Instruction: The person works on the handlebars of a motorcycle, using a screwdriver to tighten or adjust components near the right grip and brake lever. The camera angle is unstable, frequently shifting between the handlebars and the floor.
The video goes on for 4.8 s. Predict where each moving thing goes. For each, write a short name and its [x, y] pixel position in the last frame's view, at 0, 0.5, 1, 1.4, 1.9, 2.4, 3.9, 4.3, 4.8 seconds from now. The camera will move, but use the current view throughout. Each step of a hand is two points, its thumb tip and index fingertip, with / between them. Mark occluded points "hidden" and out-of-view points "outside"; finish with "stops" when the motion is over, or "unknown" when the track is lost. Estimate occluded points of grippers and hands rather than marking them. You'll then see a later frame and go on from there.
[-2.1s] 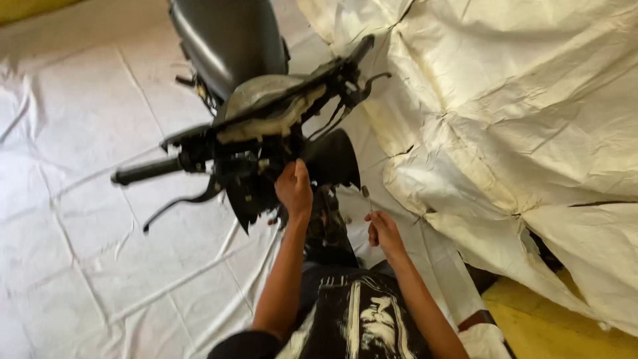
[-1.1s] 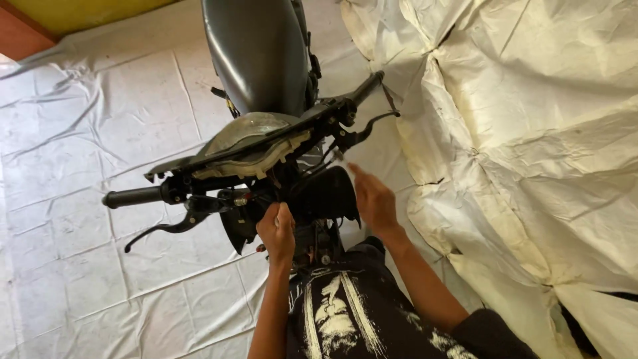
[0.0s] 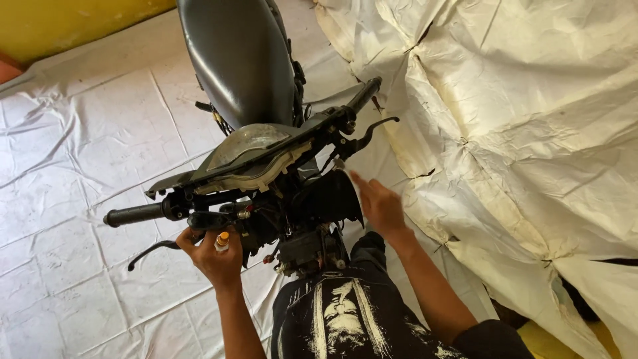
small cleaning brush: [344, 169] [345, 168] [347, 162] [351, 160] [346, 165] [348, 163] [350, 157] [354, 157] [343, 164]
small clear spray bottle with orange top: [222, 242] [234, 245] [243, 232] [243, 230] [245, 228] [245, 228] [235, 220] [243, 213] [244, 207]
left hand: [231, 225]/[222, 226] [242, 227]/[241, 228] [252, 222]/[249, 221] [251, 223]/[251, 221] [252, 223]/[251, 222] [253, 221]/[250, 225] [251, 209]/[251, 211] [250, 209]/[246, 216] [250, 205]/[243, 218]
right hand: [362, 189]/[350, 172] [360, 183]/[349, 167] [360, 178]/[357, 181] [363, 176]/[354, 166] [361, 185]/[351, 166] [362, 183]/[352, 165] [360, 181]/[356, 159] [365, 178]/[362, 159] [357, 184]/[348, 165]

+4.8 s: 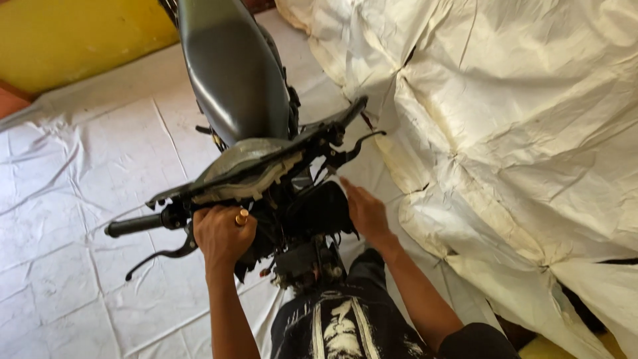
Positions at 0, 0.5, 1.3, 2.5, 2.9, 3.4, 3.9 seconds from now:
small cleaning brush: [336, 177] [334, 181] [330, 180] [325, 175] [330, 173] [325, 176] [340, 162]
left hand: [247, 216]/[240, 229] [247, 215]/[241, 226] [246, 212]/[240, 226] [289, 194]/[304, 222] [289, 201]/[300, 229] [283, 206]/[296, 233] [287, 204]/[296, 233]
right hand: [350, 197]/[341, 178] [343, 195]/[335, 181] [341, 196]/[332, 184] [337, 192]/[328, 178] [342, 188]/[333, 174] [337, 192]/[329, 177] [350, 179]/[343, 165]

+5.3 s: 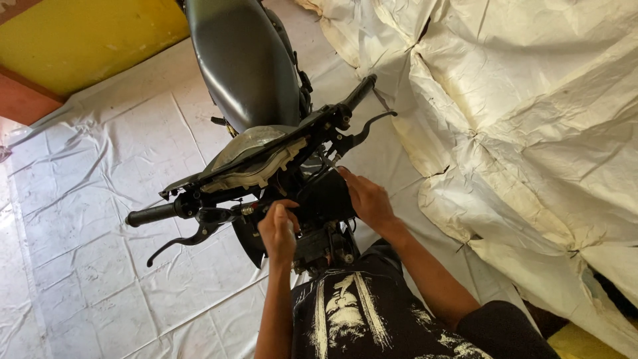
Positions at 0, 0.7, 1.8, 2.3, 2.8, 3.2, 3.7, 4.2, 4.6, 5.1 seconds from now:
small cleaning brush: [332, 166] [358, 156] [346, 164] [343, 170] [342, 168] [353, 153] [348, 151] [349, 156] [343, 162] [352, 154]
small clear spray bottle with orange top: [293, 227] [243, 225] [246, 218] stops
left hand: [280, 206]/[297, 206] [256, 211]/[255, 211] [251, 209]/[252, 211] stops
right hand: [350, 184]/[339, 169] [367, 174]/[358, 159] [360, 180]/[350, 168] [357, 186]/[350, 174] [354, 184]/[347, 172] [361, 168]/[354, 157] [362, 168]/[353, 154] [359, 175]/[351, 160] [353, 182]/[346, 165] [361, 174]/[354, 159]

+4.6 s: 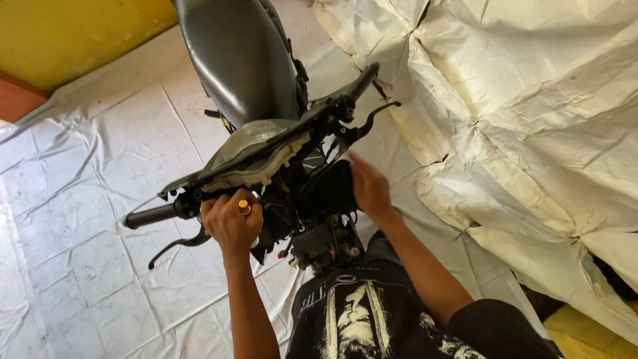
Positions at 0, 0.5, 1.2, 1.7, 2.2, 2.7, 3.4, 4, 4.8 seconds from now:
small cleaning brush: [345, 150] [355, 141] [339, 160] [352, 151] [357, 146] [339, 152] [343, 155] [349, 155] [356, 148]
right hand: [356, 170]/[349, 153] [365, 162]/[357, 146] [353, 177]/[343, 163] [364, 171]/[356, 156] [369, 165]/[361, 151] [359, 167]/[347, 154] [357, 170]/[346, 157] [366, 171]/[357, 159] [367, 164]/[359, 153]

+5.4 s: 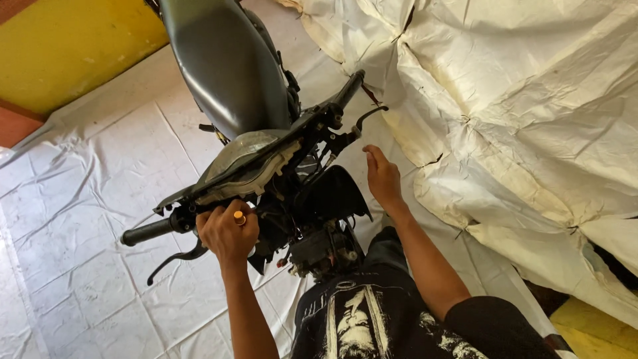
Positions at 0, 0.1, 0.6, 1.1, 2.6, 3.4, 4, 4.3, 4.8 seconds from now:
small cleaning brush: [362, 147] [352, 149] [364, 150] [364, 144] [370, 135] [364, 139] [359, 142] [351, 140] [337, 152]
small clear spray bottle with orange top: [240, 220] [241, 219] [240, 221] [241, 223] [243, 221] [243, 220] [346, 260] [318, 215] hidden
left hand: [245, 212]/[246, 214] [247, 212]/[247, 213] [246, 214]/[246, 216] [245, 216]/[247, 217] [245, 215]/[244, 217] [244, 215]/[246, 217] [320, 224]/[334, 234] [296, 171]/[312, 188] [285, 171]/[292, 176]
right hand: [370, 155]/[363, 150] [363, 162]/[356, 156] [370, 157]/[366, 155] [373, 155]/[366, 151] [376, 153]/[371, 150] [370, 152]/[365, 150] [367, 152]/[359, 148] [365, 153]/[356, 149] [354, 163]/[346, 161]

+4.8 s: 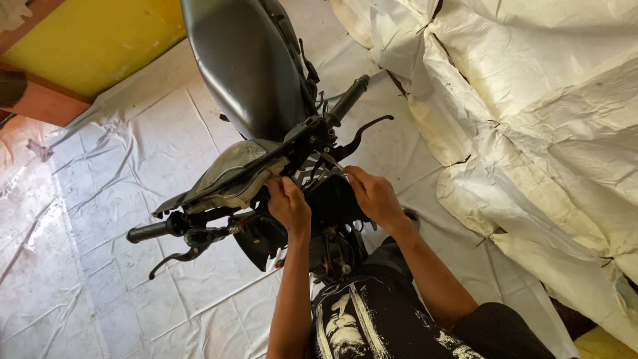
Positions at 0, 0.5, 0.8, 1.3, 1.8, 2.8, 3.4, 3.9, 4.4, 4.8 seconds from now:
small cleaning brush: [335, 164] [339, 161] [332, 145] [333, 149] [334, 142] [347, 149] [348, 166] [334, 167] [339, 169] [346, 168]
small clear spray bottle with orange top: hidden hidden hidden [279, 219] [276, 209] [240, 240] [240, 223] stops
left hand: [283, 180]/[290, 184] [287, 183]/[290, 181] [287, 189]/[300, 190] [300, 169]/[301, 173] [305, 167]/[300, 169] [248, 220]/[245, 210] stops
right hand: [351, 176]/[344, 172] [350, 173]/[347, 170] [346, 157]/[346, 157] [344, 158]/[350, 167] [342, 150]/[351, 158] [355, 160]/[359, 174] [357, 176]/[361, 184] [344, 180]/[350, 188] [345, 183]/[350, 187] [353, 178]/[359, 183]

